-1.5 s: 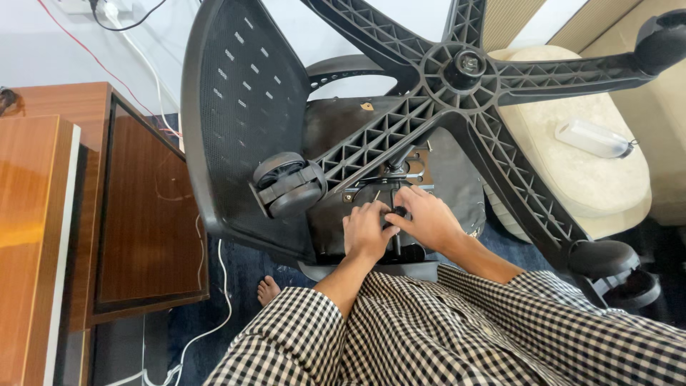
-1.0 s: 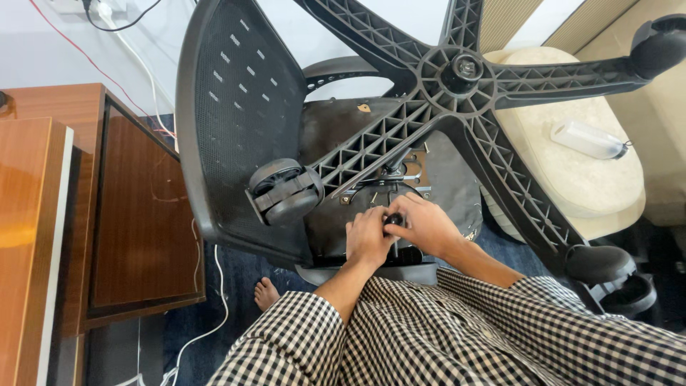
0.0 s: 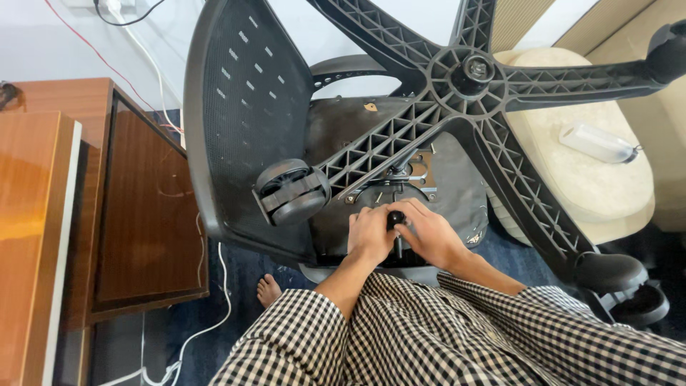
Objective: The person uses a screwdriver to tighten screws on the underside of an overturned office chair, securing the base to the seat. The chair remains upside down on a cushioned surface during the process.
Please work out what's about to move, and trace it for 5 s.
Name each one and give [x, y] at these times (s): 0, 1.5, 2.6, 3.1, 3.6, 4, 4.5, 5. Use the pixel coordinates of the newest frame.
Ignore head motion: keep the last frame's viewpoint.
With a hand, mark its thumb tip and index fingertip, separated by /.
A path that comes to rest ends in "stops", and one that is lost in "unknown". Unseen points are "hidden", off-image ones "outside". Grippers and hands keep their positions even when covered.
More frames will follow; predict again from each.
right hand: [397, 229]/[390, 207] [397, 233]/[394, 212] [396, 231]/[400, 214] [397, 232]/[404, 213] [400, 229]/[400, 211] [394, 231]/[399, 211] stops

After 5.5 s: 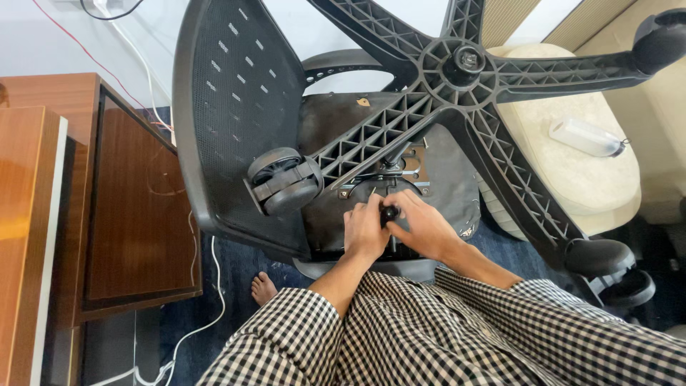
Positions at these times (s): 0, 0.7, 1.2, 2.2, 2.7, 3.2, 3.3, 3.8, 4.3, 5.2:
left hand: [387, 227]/[383, 206] [394, 228]/[389, 208] [391, 226]/[389, 207] [392, 225]/[388, 197] [394, 222]/[388, 202] [398, 236]/[392, 214] [394, 229]/[392, 211] [394, 225]/[392, 204] [389, 226]/[394, 208] [396, 232]/[393, 192]
right hand: [390, 228]/[388, 204] [391, 224]/[397, 205] [391, 225]/[394, 204] [391, 220]/[387, 203] [393, 221]/[387, 201] [390, 227]/[400, 212] [392, 223]/[396, 207] [394, 221]/[398, 202] [393, 227]/[394, 204] [399, 226]/[401, 209]

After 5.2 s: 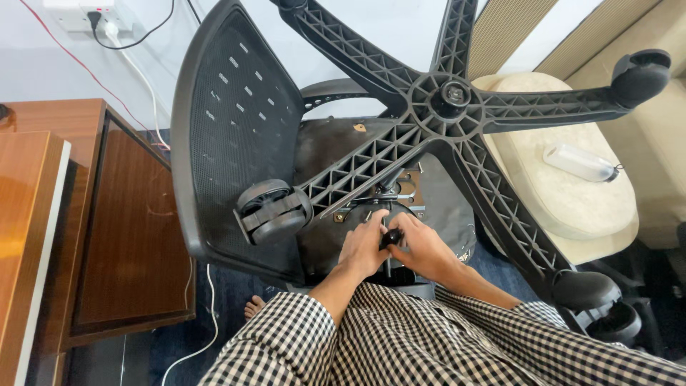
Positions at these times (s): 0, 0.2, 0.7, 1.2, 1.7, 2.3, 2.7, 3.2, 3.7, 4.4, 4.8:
left hand: [390, 253]/[387, 213] [383, 255]/[384, 217] [384, 258]/[386, 234] [392, 255]/[387, 234] [386, 250]/[388, 225] [392, 256]/[387, 233] [389, 252]/[385, 225] [387, 254]/[380, 230] [385, 249]/[383, 226] [385, 252]/[383, 224] [387, 255]/[381, 229]

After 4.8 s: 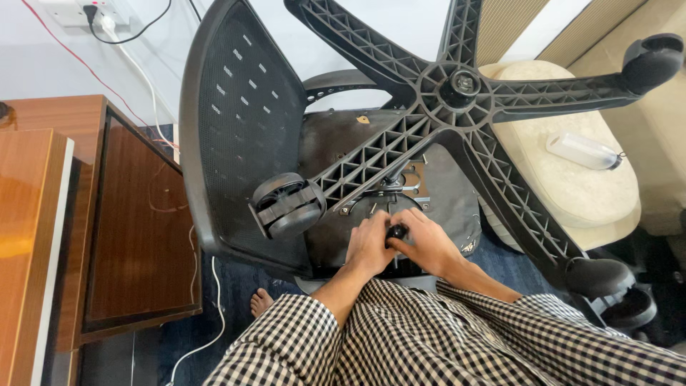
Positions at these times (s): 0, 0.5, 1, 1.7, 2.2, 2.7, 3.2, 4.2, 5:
black-handled screwdriver: [397, 232] [395, 233] [398, 227] [392, 212] [397, 217] [397, 214] [394, 213] [396, 217] [391, 223]
left hand: [395, 247]/[388, 222] [389, 243]/[396, 221] [394, 236]/[392, 212] [391, 225]/[384, 201] [398, 231]/[391, 208] [400, 231]/[392, 207] [397, 226]/[388, 203] [391, 229]/[391, 204] [392, 236]/[386, 196]
right hand: [394, 243]/[394, 224] [394, 247]/[397, 223] [397, 238]/[392, 219] [396, 222]/[392, 205] [393, 226]/[400, 209] [394, 224]/[401, 208] [394, 223]/[397, 206] [393, 228]/[403, 210] [394, 237]/[386, 219]

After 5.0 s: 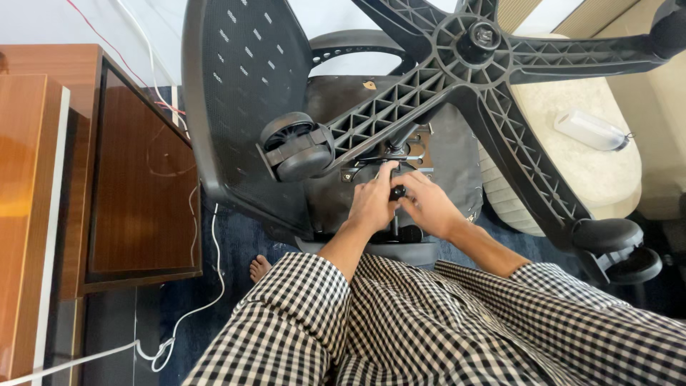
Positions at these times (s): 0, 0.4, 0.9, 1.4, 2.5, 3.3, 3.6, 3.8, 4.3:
left hand: [397, 206]/[393, 165] [391, 204]/[395, 181] [394, 201]/[392, 159] [400, 202]/[402, 173] [395, 207]/[399, 183] [399, 217]/[394, 187] [393, 206]/[390, 183] [394, 207]/[394, 189] [390, 204]/[393, 183]

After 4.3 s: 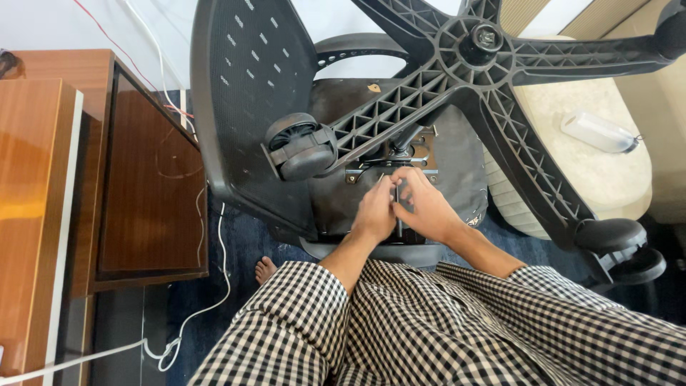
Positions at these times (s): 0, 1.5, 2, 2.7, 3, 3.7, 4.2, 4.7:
left hand: [392, 206]/[395, 184] [402, 201]/[399, 173] [403, 207]/[400, 187] [402, 207]/[401, 189] [403, 211]/[401, 193] [402, 209]/[398, 183] [396, 204]/[395, 174] [400, 201]/[390, 165]
right hand: [396, 207]/[394, 180] [403, 204]/[406, 182] [405, 201]/[403, 182] [403, 207]/[404, 188] [399, 208]/[412, 192] [401, 209]/[407, 191] [401, 202]/[401, 184] [398, 199]/[398, 180]

